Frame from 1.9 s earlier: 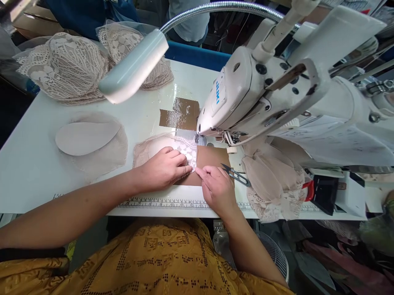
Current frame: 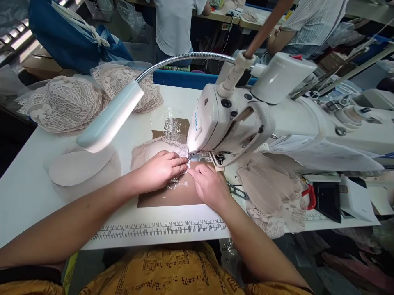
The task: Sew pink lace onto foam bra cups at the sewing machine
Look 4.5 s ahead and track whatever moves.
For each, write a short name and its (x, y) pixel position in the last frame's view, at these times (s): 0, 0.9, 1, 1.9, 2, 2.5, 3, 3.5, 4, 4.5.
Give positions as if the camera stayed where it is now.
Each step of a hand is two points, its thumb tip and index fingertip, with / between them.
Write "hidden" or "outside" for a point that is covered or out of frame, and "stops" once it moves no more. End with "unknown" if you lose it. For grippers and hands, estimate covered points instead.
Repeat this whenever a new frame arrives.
pink lace foam bra cup: (160, 161) (160, 154) (160, 154) (165, 176) (165, 175) (167, 166) (166, 159) (167, 159) (167, 156) (166, 155)
left hand: (178, 172)/(189, 168) (175, 159)/(183, 153) (175, 160)/(177, 154) (183, 174)/(189, 166) (183, 174)/(189, 165) (181, 172)/(190, 164) (181, 168)/(188, 161) (183, 168)/(189, 162) (183, 173)/(188, 165) (180, 176)/(188, 171)
right hand: (197, 176)/(188, 172) (198, 172)/(187, 164) (199, 172)/(188, 164) (196, 172)/(188, 164) (197, 172)/(188, 163) (196, 171)/(188, 162) (196, 173)/(188, 169) (196, 172)/(188, 166) (196, 170)/(190, 161) (196, 172)/(186, 164)

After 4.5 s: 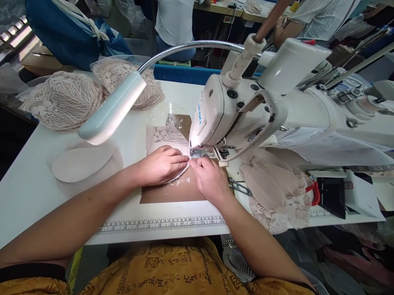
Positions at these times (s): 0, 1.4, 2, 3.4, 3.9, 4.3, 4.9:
pink lace foam bra cup: (167, 152) (163, 153) (164, 153) (158, 148) (152, 143) (149, 138) (149, 138)
pink lace foam bra cup: (86, 166) (86, 166) (86, 166) (86, 166) (86, 166) (86, 166) (158, 223)
left hand: (183, 172)/(190, 167) (185, 171)/(185, 168) (187, 174)/(188, 173) (178, 155)/(184, 150) (169, 144)/(176, 139) (111, 141)/(97, 128) (159, 197)/(166, 188)

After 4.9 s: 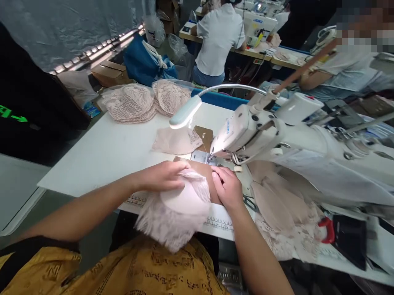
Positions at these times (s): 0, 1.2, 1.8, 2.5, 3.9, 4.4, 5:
pink lace foam bra cup: (176, 204) (186, 187) (187, 184) (187, 172) (184, 167) (183, 167) (186, 165)
left hand: (183, 182)/(188, 178) (202, 178)/(208, 164) (205, 178)/(210, 162) (202, 171)/(207, 167) (203, 176)/(212, 174) (204, 172)/(210, 166) (202, 170)/(210, 168)
right hand: (216, 173)/(210, 167) (209, 177)/(207, 169) (211, 174)/(208, 166) (219, 173)/(211, 167) (215, 175)/(206, 169) stops

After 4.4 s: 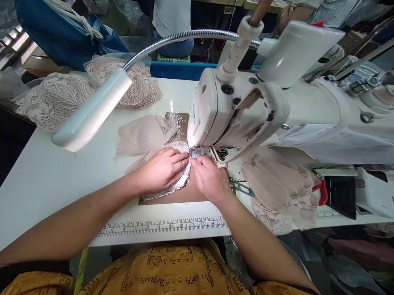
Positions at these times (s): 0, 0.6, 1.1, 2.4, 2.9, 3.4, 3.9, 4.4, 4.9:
pink lace foam bra cup: (161, 170) (164, 167) (166, 159) (167, 163) (167, 160) stops
left hand: (185, 172)/(191, 161) (182, 169)/(191, 162) (183, 164)/(189, 155) (184, 173)/(189, 158) (185, 175)/(189, 157) (181, 181)/(188, 171) (180, 182)/(185, 178) (182, 183)/(183, 180) (184, 171)/(189, 165)
right hand: (198, 167)/(189, 158) (197, 167)/(189, 158) (198, 167)/(189, 158) (199, 168)/(190, 160) (201, 174)/(190, 170) (200, 177)/(189, 176) (200, 177)/(188, 177) (196, 179)/(187, 178) (198, 180)/(190, 180)

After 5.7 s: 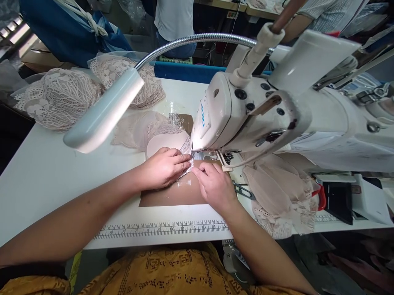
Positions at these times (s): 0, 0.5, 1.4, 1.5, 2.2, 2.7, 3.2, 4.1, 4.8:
pink lace foam bra cup: (169, 154) (168, 148) (169, 173) (169, 173) (169, 165) (170, 160) (168, 152) (160, 148) (163, 199)
black thread snips: (243, 191) (243, 191) (243, 191) (243, 191) (243, 191) (243, 191) (243, 191) (243, 191) (229, 185)
left hand: (184, 172)/(193, 164) (185, 163)/(192, 157) (188, 177)/(192, 168) (188, 178)/(193, 168) (189, 177)/(192, 167) (188, 172)/(192, 165) (180, 165)/(190, 157) (181, 162)/(183, 146) (166, 192)/(177, 173)
right hand: (203, 175)/(192, 170) (203, 170)/(192, 160) (207, 172)/(196, 166) (205, 173)/(195, 167) (203, 182)/(193, 180) (202, 180)/(192, 177) (199, 175)/(190, 166) (193, 172)/(189, 163) (236, 193)/(229, 183)

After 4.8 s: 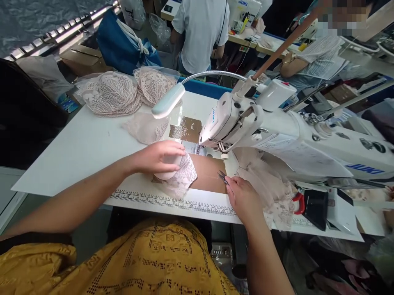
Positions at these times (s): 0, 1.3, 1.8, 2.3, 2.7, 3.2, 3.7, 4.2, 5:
pink lace foam bra cup: (175, 173) (172, 184) (172, 183) (173, 185) (174, 186) (181, 176) (179, 170) (178, 162) (177, 155)
black thread snips: (225, 179) (197, 164) (196, 163) (194, 163) (198, 158) (206, 164) (205, 166) (200, 165) (199, 167)
left hand: (179, 168)/(188, 157) (179, 162)/(188, 155) (186, 165)/(184, 166) (188, 166)/(186, 168) (190, 166)/(187, 169) (176, 149)/(183, 146) (193, 166)/(194, 156) (192, 162)/(197, 152) (191, 158)/(198, 154)
right hand: (229, 186)/(225, 178) (188, 163)/(189, 167) (190, 163)/(188, 162) (190, 166)/(187, 161) (194, 161)/(191, 160) (201, 164)/(198, 163) (203, 166)/(198, 163) (201, 165)/(196, 158) (203, 167)/(196, 157)

